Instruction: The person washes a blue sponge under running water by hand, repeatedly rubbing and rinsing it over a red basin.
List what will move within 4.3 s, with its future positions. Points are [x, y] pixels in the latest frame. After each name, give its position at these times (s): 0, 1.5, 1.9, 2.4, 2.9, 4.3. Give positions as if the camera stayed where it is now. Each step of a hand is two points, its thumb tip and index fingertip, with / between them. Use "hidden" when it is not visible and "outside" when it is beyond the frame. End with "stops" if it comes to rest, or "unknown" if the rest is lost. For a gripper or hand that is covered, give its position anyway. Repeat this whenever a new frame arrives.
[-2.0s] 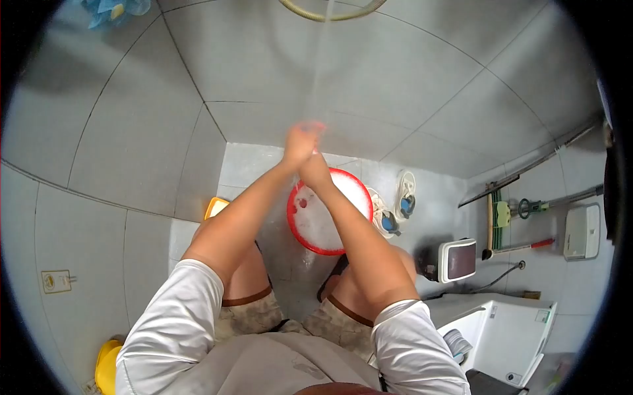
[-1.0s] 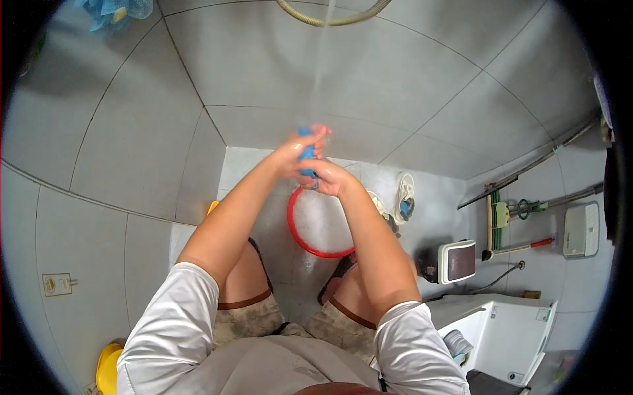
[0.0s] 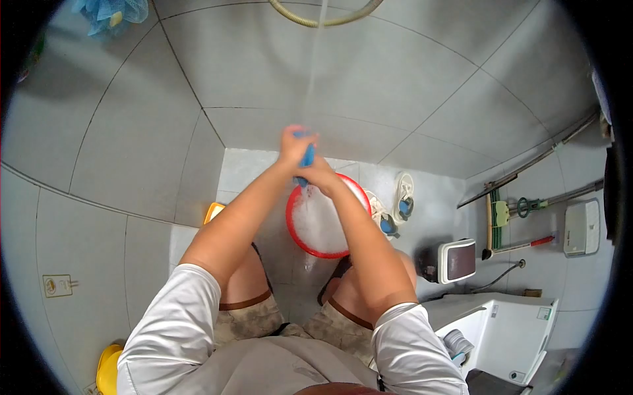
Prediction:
left hand: [315, 133]/[302, 127] [321, 129]/[317, 138] [307, 113]/[309, 129] [299, 114]/[301, 128] [315, 124]/[312, 135] [331, 149]/[324, 148]
right hand: [295, 163]/[296, 160] [299, 164]/[296, 159] [304, 165]/[296, 164] [321, 149]/[293, 166] [293, 167]/[293, 172] [296, 170]/[294, 166]

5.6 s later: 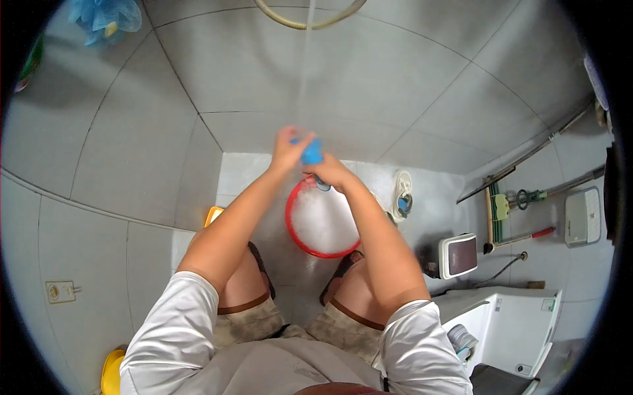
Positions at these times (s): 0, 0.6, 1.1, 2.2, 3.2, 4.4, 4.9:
blue sponge: [313, 154] [310, 175] hidden [308, 150] [313, 147] [299, 157] [306, 148]
left hand: [311, 136]/[299, 129] [305, 179]/[315, 169] [305, 173]/[305, 168] [310, 162]/[309, 151] [311, 183]/[312, 173] [313, 165]/[302, 142] [316, 163]/[312, 142]
right hand: [304, 169]/[307, 161] [304, 191]/[308, 190] [307, 169]/[305, 158] [293, 147]/[298, 146] [300, 142]/[298, 139] [294, 132]/[294, 141] [307, 122]/[302, 123]

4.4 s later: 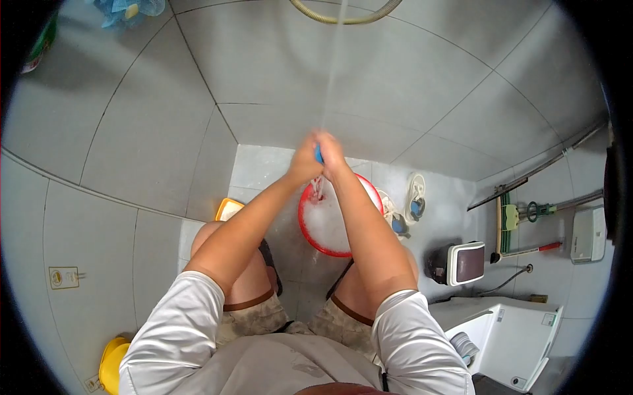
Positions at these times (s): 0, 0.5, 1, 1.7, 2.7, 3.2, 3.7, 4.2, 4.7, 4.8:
blue sponge: [318, 154] [327, 145] [320, 153] [325, 143] [324, 147] [328, 170] [319, 172] [315, 180] [328, 158] [328, 159]
left hand: [332, 162]/[323, 139] [336, 161]/[332, 139] [334, 171]/[331, 149] [338, 154]/[329, 150] [331, 156]/[324, 143] [324, 164]/[328, 155] [310, 174]/[317, 165] [310, 183]/[305, 178] [327, 160]/[315, 131] [331, 155]/[314, 135]
right hand: [316, 128]/[315, 137] [330, 119]/[324, 120] [324, 117]/[322, 136] [333, 125]/[324, 132] [323, 127]/[319, 132] [326, 155]/[308, 166] [305, 182]/[310, 186] [312, 186]/[318, 180] [318, 171]/[324, 167] [311, 166]/[314, 158]

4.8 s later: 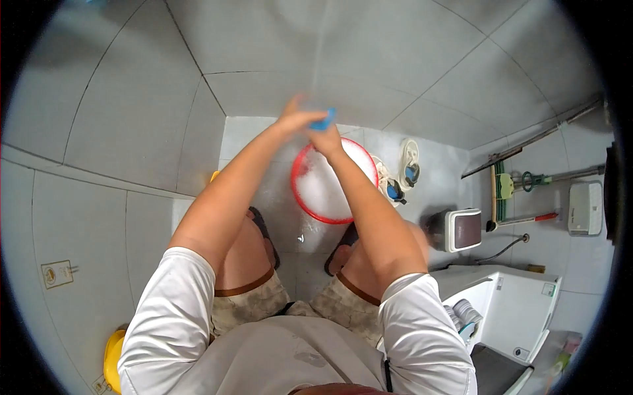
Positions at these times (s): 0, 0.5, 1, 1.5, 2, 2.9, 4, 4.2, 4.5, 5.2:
blue sponge: [321, 120] [314, 105] [311, 102] [311, 109] [313, 134] [313, 122] [317, 117] [314, 106] [325, 106] [309, 105]
left hand: [326, 115]/[305, 97] [307, 96]/[298, 83] [304, 91]/[302, 77] [313, 92]/[317, 82] [319, 84]/[316, 97] [311, 85]/[310, 94] [326, 127]/[328, 110] [325, 96]/[327, 99] [308, 78]/[335, 88] [293, 84]/[303, 87]
right hand: [304, 128]/[307, 120] [323, 103]/[325, 106] [326, 106]/[319, 110] [315, 113]/[315, 124] [315, 125]/[299, 130] [309, 128]/[313, 128] [308, 135]/[308, 121] [307, 109]/[311, 100] [314, 97]/[317, 97] [302, 87]/[299, 91]

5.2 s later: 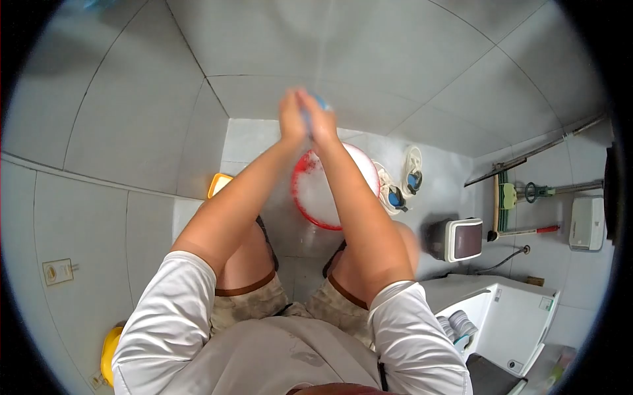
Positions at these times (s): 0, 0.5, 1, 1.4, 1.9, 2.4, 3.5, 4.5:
blue sponge: [311, 113] [313, 113] [316, 113] [315, 112] [304, 109] hidden [314, 136] [314, 110]
left hand: [294, 90]/[305, 93] [305, 109]/[301, 106] [305, 100]/[311, 108] [298, 100]/[304, 99] [311, 102]/[308, 103] [313, 96]/[317, 105] [309, 105]/[321, 118] [306, 98]/[317, 101]
right hand: [303, 95]/[301, 98] [315, 95]/[308, 97] [317, 99]/[307, 106] [314, 101]/[304, 105] [316, 101]/[303, 104] [319, 99]/[307, 102] [318, 106]/[307, 118] [318, 98]/[306, 105]

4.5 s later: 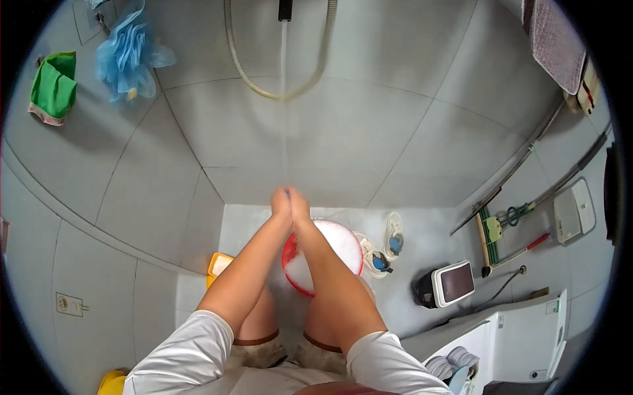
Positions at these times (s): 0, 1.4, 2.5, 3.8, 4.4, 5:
blue sponge: [289, 196] hidden [285, 197] [290, 202] [301, 201] [302, 184]
left hand: [282, 186]/[291, 188] [280, 181]/[290, 179] [283, 182]/[298, 188] [291, 198]/[286, 194] [293, 201]/[294, 198] [278, 179]/[278, 177]
right hand: [290, 186]/[282, 192] [280, 181]/[282, 175] [285, 192]/[292, 185] [302, 180]/[291, 189] [291, 181]/[290, 182] [292, 171]/[296, 169]

